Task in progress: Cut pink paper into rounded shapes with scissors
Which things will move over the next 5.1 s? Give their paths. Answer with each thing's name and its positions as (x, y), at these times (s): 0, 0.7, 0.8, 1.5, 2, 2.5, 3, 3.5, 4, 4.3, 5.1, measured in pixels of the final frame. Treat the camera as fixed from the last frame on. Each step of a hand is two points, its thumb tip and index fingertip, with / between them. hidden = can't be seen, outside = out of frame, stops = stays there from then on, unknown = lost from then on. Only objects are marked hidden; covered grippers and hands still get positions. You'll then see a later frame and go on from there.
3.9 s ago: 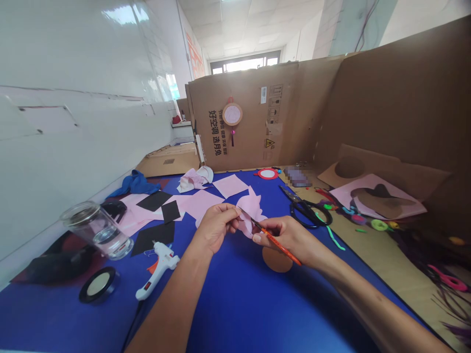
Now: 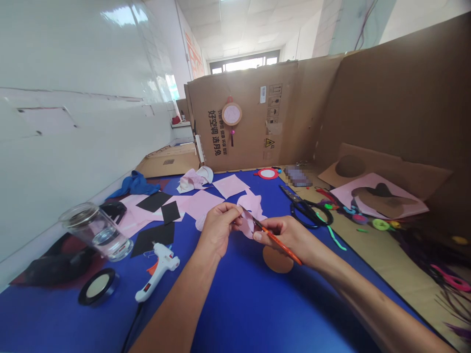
pink paper piece: (249, 209) (243, 199) (238, 196) (247, 201) (265, 210) (262, 214) (261, 214) (265, 213) (264, 216) (260, 214) (239, 204)
orange-handled scissors: (268, 232) (269, 234) (269, 234) (287, 210) (296, 207) (294, 209) (293, 210) (296, 207) (294, 207) (292, 207) (266, 230)
left hand: (245, 209)/(240, 213) (235, 204)/(230, 206) (231, 201)/(226, 204) (241, 203)/(233, 205) (264, 216)/(257, 213) (258, 218)/(256, 216) (255, 219)/(257, 217) (256, 216)/(253, 213) (258, 223)/(253, 220) (253, 220)/(250, 219) (240, 210)/(240, 207)
right hand: (251, 242)/(267, 243) (255, 244)/(260, 243) (256, 245)/(260, 244) (268, 205)/(274, 208) (272, 207)/(278, 199) (269, 211)/(275, 200) (268, 212)/(274, 200) (272, 212)/(278, 199) (271, 215)/(277, 204) (271, 207)/(275, 202) (251, 238)/(256, 238)

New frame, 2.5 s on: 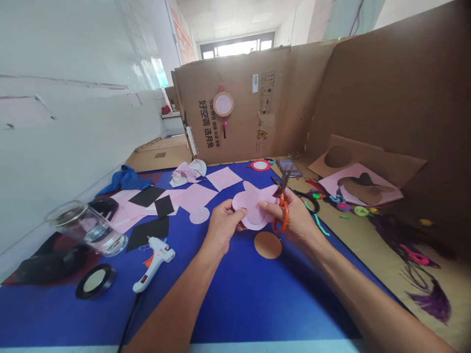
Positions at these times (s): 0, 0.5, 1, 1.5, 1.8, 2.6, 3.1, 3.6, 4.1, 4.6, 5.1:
pink paper piece: (252, 206) (252, 206) (255, 205) (254, 208) (251, 206) (231, 197) stops
orange-handled scissors: (282, 201) (282, 201) (285, 199) (283, 199) (281, 199) (256, 221) (255, 222) (256, 223) (254, 222) (253, 221) (252, 219)
left hand: (249, 210)/(248, 208) (246, 211)/(248, 209) (247, 208)/(244, 206) (249, 215)/(244, 212) (244, 212)/(242, 211) (232, 203)/(232, 200) (234, 203)/(231, 198) (233, 201)/(231, 196) (233, 202)/(231, 197) (230, 204)/(233, 196) (230, 204)/(232, 193)
right hand: (259, 204)/(265, 193) (258, 204)/(264, 192) (262, 204)/(268, 192) (261, 207)/(267, 196) (261, 200)/(266, 194) (242, 229)/(247, 229) (243, 230)/(245, 227) (242, 232)/(246, 229) (244, 230)/(247, 230) (245, 227)/(247, 226) (248, 225)/(244, 220)

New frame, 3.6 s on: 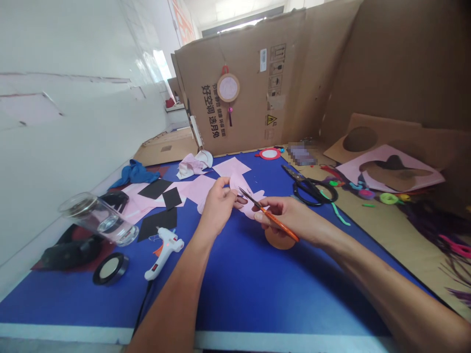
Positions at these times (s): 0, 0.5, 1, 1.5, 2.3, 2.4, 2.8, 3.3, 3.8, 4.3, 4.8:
pink paper piece: (239, 187) (238, 187) (240, 187) (241, 187) (246, 184) (242, 178) (225, 176) (236, 181) (241, 186) stops
orange-handled scissors: (266, 212) (264, 211) (262, 210) (261, 208) (263, 212) (265, 211) (266, 224) (300, 249) (319, 261) (311, 246) (332, 257)
left hand: (241, 190)/(238, 185) (240, 190)/(238, 186) (237, 193)/(240, 184) (238, 192)/(240, 181) (238, 188)/(235, 190) (233, 187)/(229, 190) (224, 184)/(219, 187) (236, 187)/(233, 189) (239, 189)/(236, 190) (238, 189)/(236, 190) (242, 190)/(236, 192)
right hand: (251, 222)/(256, 218) (253, 220)/(256, 220) (254, 216)/(256, 215) (257, 214)/(253, 210) (256, 216)/(258, 217) (259, 221)/(261, 220) (274, 233)/(270, 232) (310, 262)/(295, 250) (330, 273)/(317, 265) (310, 254)/(301, 240) (333, 265)/(321, 251)

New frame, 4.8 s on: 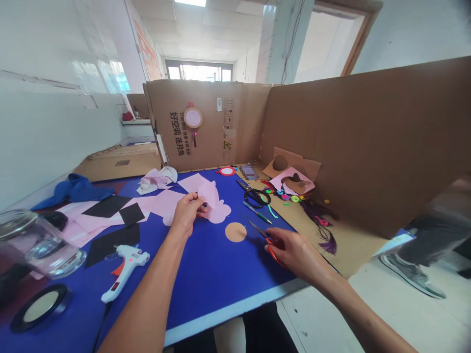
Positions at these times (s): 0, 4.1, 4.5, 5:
pink paper piece: (208, 195) (217, 201) (215, 197) (206, 197)
small black-handled scissors: hidden (269, 244) (267, 237) (255, 186)

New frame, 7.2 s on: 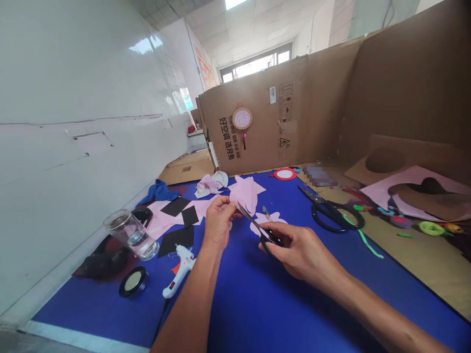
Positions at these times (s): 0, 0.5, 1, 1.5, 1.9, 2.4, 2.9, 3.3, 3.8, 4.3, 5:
pink paper piece: (244, 196) (244, 195) (243, 195) (247, 199) (248, 199) (251, 199) (253, 199) stops
left hand: (241, 201)/(234, 202) (239, 201)/(234, 202) (238, 202)/(233, 202) (236, 199)/(231, 201) (237, 200)/(233, 200) (240, 201)/(235, 201) (246, 204)/(242, 207) stops

